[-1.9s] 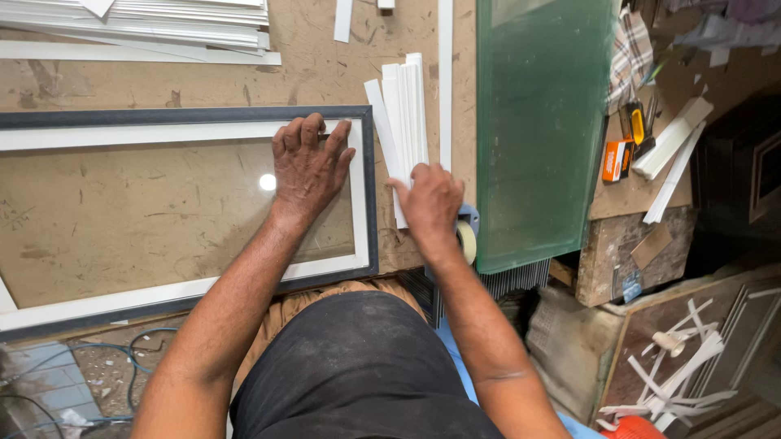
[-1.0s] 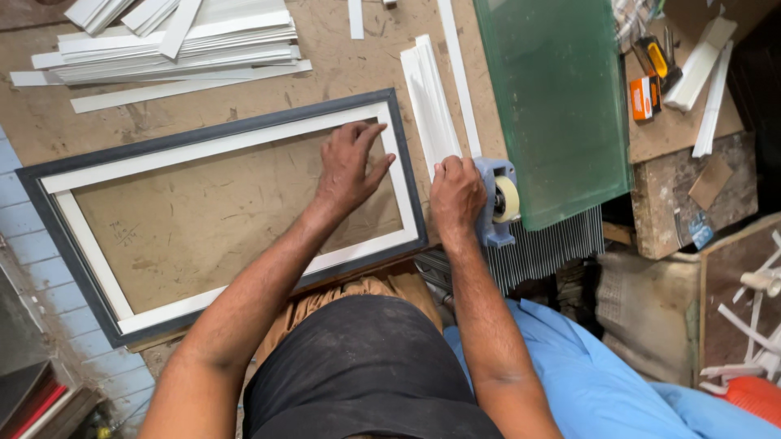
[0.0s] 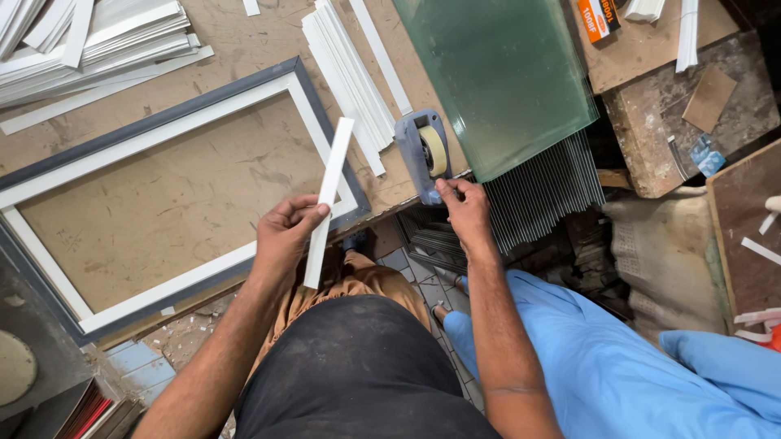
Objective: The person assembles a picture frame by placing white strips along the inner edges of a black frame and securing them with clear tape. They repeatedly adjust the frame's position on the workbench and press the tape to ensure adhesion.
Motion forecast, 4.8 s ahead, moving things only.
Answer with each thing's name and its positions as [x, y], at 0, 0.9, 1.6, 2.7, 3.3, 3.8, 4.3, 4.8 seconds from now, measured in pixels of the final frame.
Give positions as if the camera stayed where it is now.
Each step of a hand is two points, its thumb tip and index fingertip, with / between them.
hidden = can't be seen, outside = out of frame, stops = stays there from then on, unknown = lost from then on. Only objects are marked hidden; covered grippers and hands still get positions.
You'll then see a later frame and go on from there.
short white strip: [328, 202] [66, 265] [16, 252] [34, 251] [38, 248] [35, 246] [23, 267] [23, 267]
piece of clear tape: hidden [404, 216] [179, 354] [79, 312] [69, 314] [37, 321] hidden hidden
left hand: [323, 209]/[323, 200] [53, 285]/[37, 274] [29, 287]/[0, 258] [62, 312]/[27, 255] [62, 310]/[36, 252] [61, 306]/[29, 248] [41, 323]/outside [93, 339]/[18, 329]
right hand: [440, 183]/[444, 185] [406, 218]/[409, 220] [173, 351]/[183, 349] [63, 328]/[94, 294] [60, 315]/[83, 306] [30, 335]/[56, 319] [179, 248]/[210, 241] [435, 174]/[437, 179]

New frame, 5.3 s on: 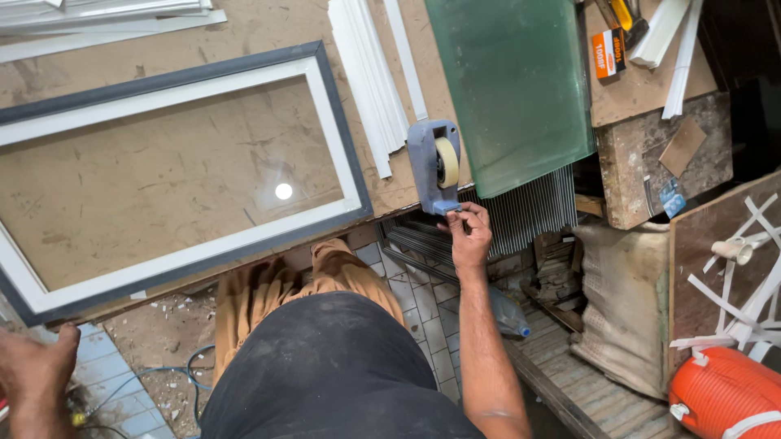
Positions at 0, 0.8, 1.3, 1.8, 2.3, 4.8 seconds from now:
piece of clear tape: [454, 213] [82, 245] outside outside outside hidden
left hand: [73, 327]/[14, 335] [67, 255]/[64, 239] outside outside [0, 197]/outside [147, 316]/[91, 315]
right hand: [450, 215]/[448, 215] [93, 267]/[93, 239] outside outside outside [433, 254]/[450, 239]

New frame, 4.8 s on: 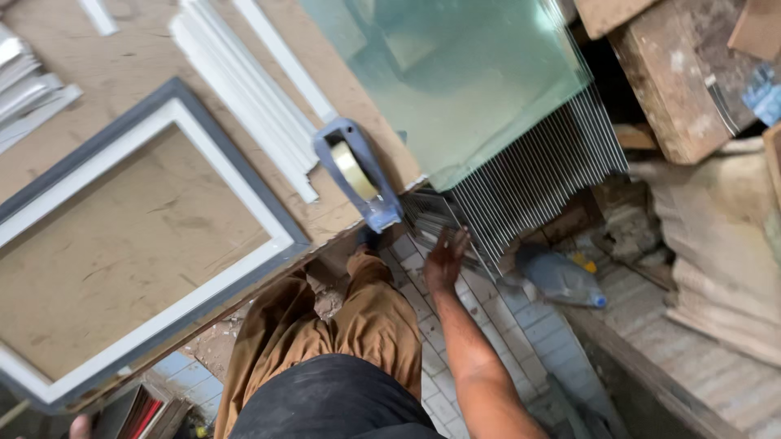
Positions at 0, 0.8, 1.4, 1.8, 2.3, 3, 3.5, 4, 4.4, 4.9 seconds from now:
black picture frame: hidden [128, 412] [21, 281] [33, 281] [36, 275] [28, 282] stops
clear glass pane: [445, 67] [445, 67] [445, 67] [445, 67] [445, 67] outside [453, 15] [152, 259] [104, 266] [102, 259]
left hand: [115, 387]/[69, 395] outside/[45, 435] outside outside [38, 396]/outside [177, 380]/[163, 386] [134, 362]/[151, 349] outside outside outside
right hand: [433, 246]/[450, 224] outside [166, 190]/[176, 156] [238, 283]/[246, 249] [252, 278]/[263, 243] [509, 170]/[498, 172] [594, 212]/[621, 178] [295, 273]/[287, 230] [183, 237]/[174, 206] [191, 231]/[184, 202]

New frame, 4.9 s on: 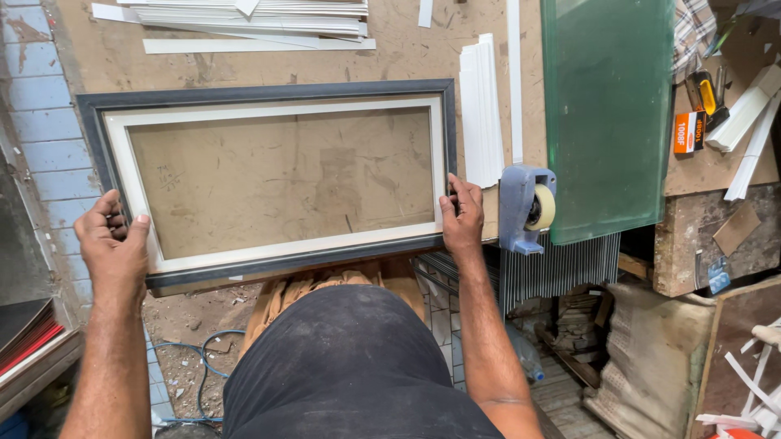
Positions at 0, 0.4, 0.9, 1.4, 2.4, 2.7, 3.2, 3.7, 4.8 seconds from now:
long white strip: hidden hidden [517, 61] [517, 61] [517, 61] [517, 61] [524, 23] [419, 58] [308, 249]
left hand: [145, 219]/[115, 196] [147, 218]/[115, 191] [150, 216]/[114, 190] [141, 262]/[123, 249] [180, 292]/[111, 246] [184, 291]/[113, 267] [189, 321]/[127, 326] [317, 260]/[287, 226] [185, 274]/[175, 270]
right hand: [442, 198]/[449, 176] [438, 196]/[445, 172] [434, 194]/[442, 170] [440, 224]/[451, 212] [447, 244]/[461, 214] [525, 213]/[543, 213] [525, 136]/[538, 139] [440, 174]/[427, 173] [450, 234]/[469, 219]

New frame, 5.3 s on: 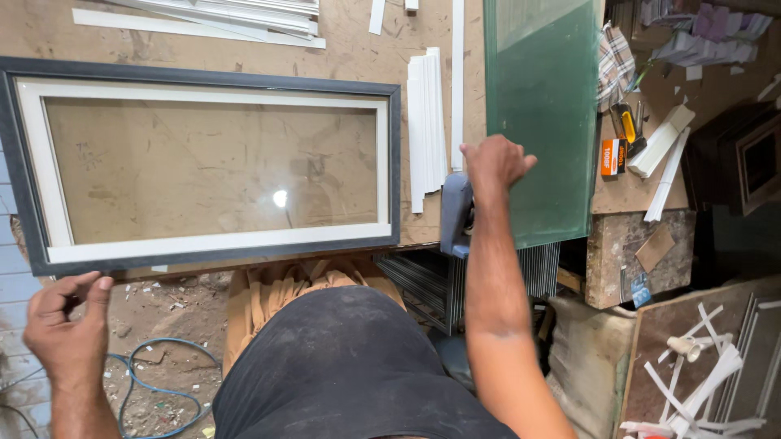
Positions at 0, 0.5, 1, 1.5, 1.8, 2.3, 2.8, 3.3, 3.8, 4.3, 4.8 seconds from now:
long white strip: [458, 67] [469, 41] [300, 130] [215, 101] [218, 105] [227, 103] stops
short white strip: hidden hidden hidden hidden hidden [432, 117] [429, 148] [384, 171] stops
left hand: [102, 289]/[92, 289] [203, 281]/[197, 276] [201, 145]/[193, 123] [42, 105]/[26, 87] [38, 104]/[8, 88] [42, 122]/[42, 124] [164, 162]/[150, 158] [369, 198]/[369, 176] [370, 210]/[373, 182] stops
right hand: [463, 146]/[483, 150] [472, 132]/[488, 137] [434, 120]/[431, 97] [378, 99]/[400, 99] [380, 99]/[399, 101] [411, 177]/[423, 183] [423, 191]/[426, 194] [385, 207]/[387, 194] [383, 209]/[397, 210] [466, 250]/[474, 249] [474, 248]/[468, 248]

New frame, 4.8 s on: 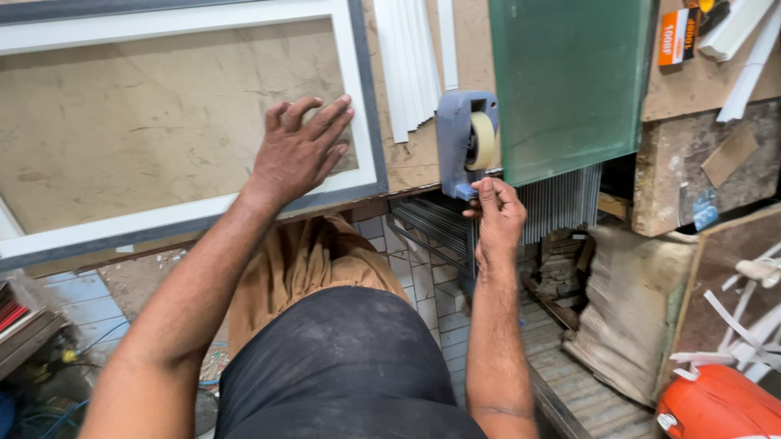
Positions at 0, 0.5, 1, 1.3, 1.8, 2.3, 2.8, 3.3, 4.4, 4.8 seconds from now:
short white strip: [353, 88] [360, 89] [357, 89] [357, 90] [357, 88] [357, 89] [366, 90] [362, 91] [306, 7] [306, 7]
piece of clear tape: [477, 183] [480, 201] [390, 199] [380, 182] [373, 178] [374, 180] hidden hidden hidden hidden
piece of clear tape: hidden hidden hidden hidden hidden hidden [483, 180] [479, 199] [355, 61] [338, 18]
left hand: [343, 146]/[345, 110] [347, 149]/[352, 112] [350, 176]/[353, 114] [350, 179]/[354, 116] [351, 181]/[355, 118] [351, 181]/[355, 117] [353, 174]/[356, 111] [349, 178]/[353, 112] [345, 65]/[347, 65] [329, 35]/[324, 26]
right hand: [485, 183]/[479, 183] [479, 199]/[476, 199] [394, 202]/[390, 194] [375, 183]/[394, 164] [369, 179]/[389, 177] [371, 205]/[398, 193] [485, 181]/[483, 183] [475, 197]/[473, 199] [330, 96]/[383, 2] [346, 6]/[347, 12]

